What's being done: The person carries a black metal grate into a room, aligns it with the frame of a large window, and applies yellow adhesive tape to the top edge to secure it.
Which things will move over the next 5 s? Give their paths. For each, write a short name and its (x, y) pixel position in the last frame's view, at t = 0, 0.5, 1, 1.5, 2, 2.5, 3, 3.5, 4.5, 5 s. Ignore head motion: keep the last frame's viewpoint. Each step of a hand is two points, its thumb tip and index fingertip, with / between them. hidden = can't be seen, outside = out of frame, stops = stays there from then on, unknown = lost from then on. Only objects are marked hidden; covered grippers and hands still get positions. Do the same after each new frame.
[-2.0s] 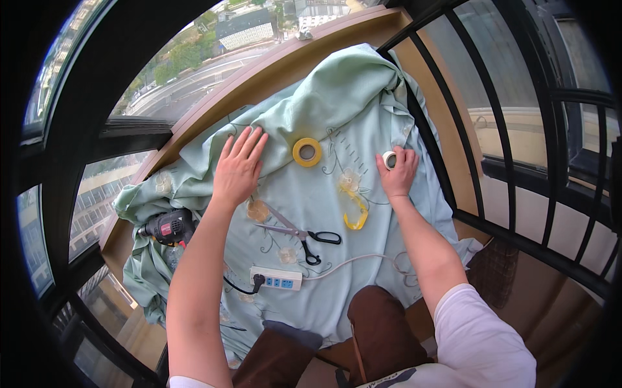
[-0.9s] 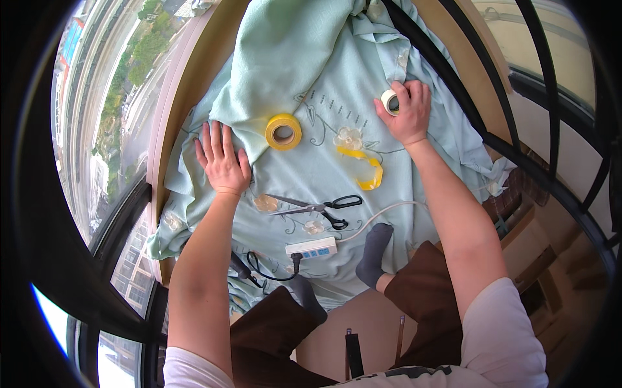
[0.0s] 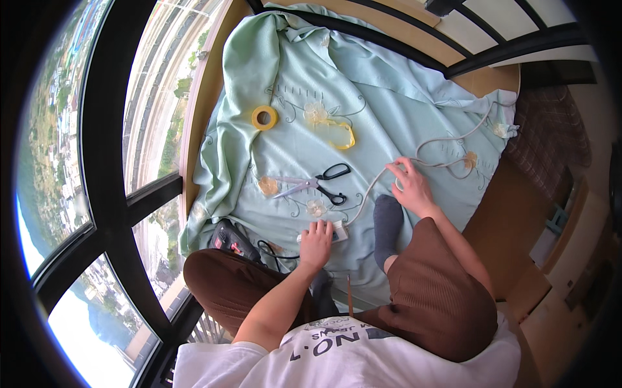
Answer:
small white tape roll: (399, 183) (390, 114) (405, 125) (417, 134) stops
white power strip: (325, 234) (244, 100) (246, 72) (246, 72) (246, 72) (246, 72) (246, 72) (246, 72) (246, 72) hidden
strip of yellow tape: (344, 133) (344, 133) (344, 133) (300, 73) (299, 79) (324, 62) (229, 65) (231, 93) (346, 122) (325, 78)
black-handled scissors: (314, 183) (314, 183) (314, 183) (314, 183) (314, 183) (324, 176) (432, 113) (460, 132) (467, 115) (467, 115)
left hand: (328, 241)/(327, 226) (237, 115)/(239, 89) (325, 135)/(332, 115) (278, 104)/(279, 98) (293, 98)/(296, 92) (317, 92)/(328, 84) (228, 96)/(235, 87) (220, 123)/(226, 107) (328, 118)/(336, 102) outside
right hand: (395, 185)/(391, 171) (381, 114)/(379, 95) (385, 151)/(387, 139) (423, 139)/(434, 121) (376, 178)/(373, 158) (343, 187)/(340, 181) (446, 156)/(440, 129) (458, 164)/(459, 139) (477, 142)/(479, 128) unknown

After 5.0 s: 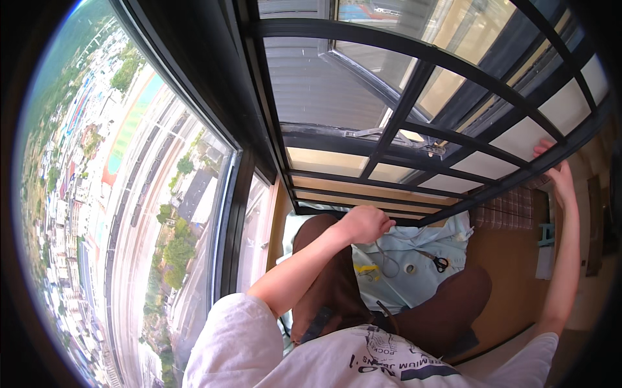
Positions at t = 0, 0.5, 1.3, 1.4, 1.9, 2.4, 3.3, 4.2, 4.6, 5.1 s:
black metal grate: (413, 87) (403, 79) outside outside outside outside (371, 86) (370, 108) (365, 101) (405, 43)
left hand: (392, 229)/(379, 230) (280, 163)/(276, 162) (223, 60)/(216, 79) (191, 40)/(177, 48) outside/(162, 6) (178, 5)/(150, 7) (337, 160)/(339, 160) (339, 143)/(338, 147) (334, 143)/(332, 147) (342, 141)/(347, 148)
right hand: (544, 166)/(542, 142) (508, 184)/(504, 177) (551, 126)/(559, 126) (557, 103)/(565, 104) (575, 85)/(583, 87) unknown

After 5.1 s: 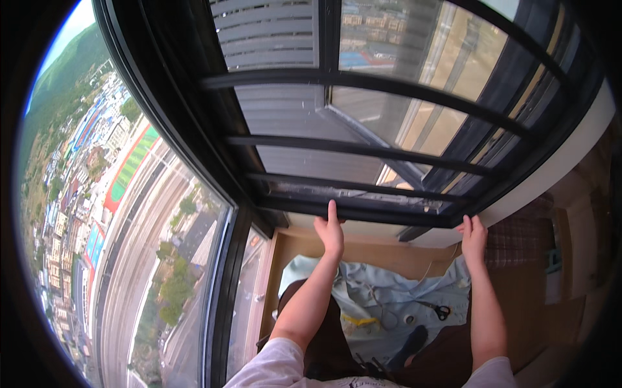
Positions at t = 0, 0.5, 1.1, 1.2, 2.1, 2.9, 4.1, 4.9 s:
black metal grate: (384, 92) outside outside outside (359, 100) (359, 110) (380, 114) outside
left hand: (324, 201)/(330, 207) (311, 202)/(309, 203) (308, 198)/(307, 203) (307, 199)/(306, 204) (305, 205)/(303, 213) (310, 204)/(308, 208) (299, 206)/(296, 208) (290, 199)/(294, 210)
right hand: (465, 214)/(464, 221) (442, 217)/(445, 225) (441, 215)/(446, 221) (441, 215)/(446, 219) (446, 217)/(450, 217) (451, 214)/(454, 211) (443, 221)/(453, 218) (439, 215)/(445, 211)

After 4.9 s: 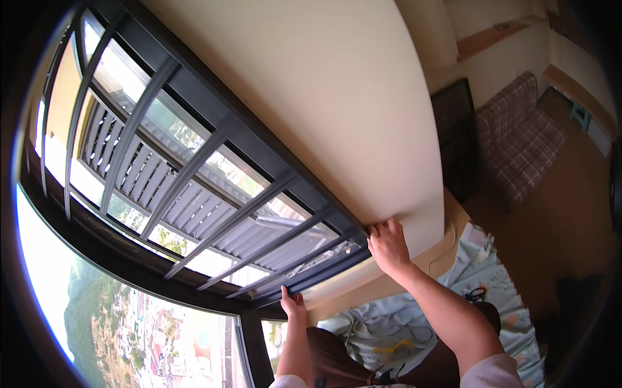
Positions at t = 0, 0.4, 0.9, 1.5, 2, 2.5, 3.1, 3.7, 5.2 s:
black metal grate: (180, 179) (176, 166) (177, 167) (160, 128) (162, 129) (167, 132) (169, 133) (167, 135) (240, 217)
right hand: (372, 240)/(374, 234) (373, 240)/(376, 233) (373, 239)/(376, 232) (375, 237)/(378, 230) (375, 237)/(379, 229) (376, 237)/(379, 226) (376, 237)/(379, 226) (375, 238)/(379, 229) (382, 239)/(387, 231)

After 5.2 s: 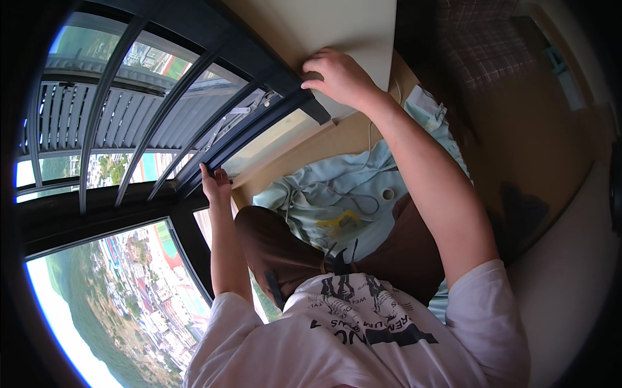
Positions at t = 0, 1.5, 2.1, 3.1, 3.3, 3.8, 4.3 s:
black metal grate: (131, 102) (125, 102) (123, 103) (124, 110) (127, 106) (199, 73) (159, 52)
left hand: (199, 164)/(208, 163) (194, 168)/(203, 166) (193, 170)/(202, 168) (196, 169)/(206, 169) (199, 165)/(209, 168) (211, 157)/(219, 157) (212, 154)/(222, 151)
right hand: (305, 85)/(310, 76) (300, 90)/(309, 80) (296, 93)/(306, 87) (297, 91)/(304, 85) (304, 86)/(311, 78) (328, 75)/(329, 67) (333, 70)/(337, 60)

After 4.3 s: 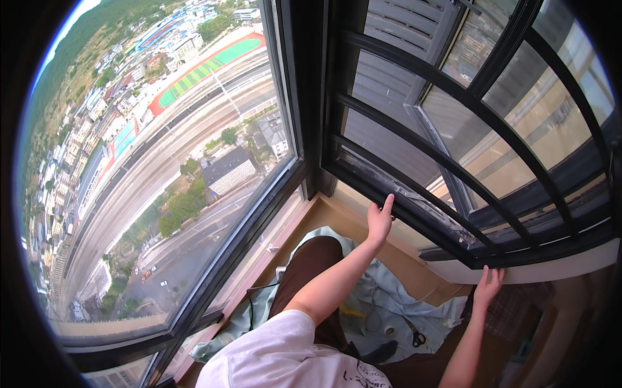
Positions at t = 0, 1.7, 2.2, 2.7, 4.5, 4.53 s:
black metal grate: (476, 112) (428, 191) (425, 191) (438, 198) stops
left hand: (390, 193)/(391, 198) (404, 181)/(393, 175) (405, 182)/(394, 177) (410, 188)/(402, 185) (382, 189)/(375, 189) (383, 189)/(376, 190)

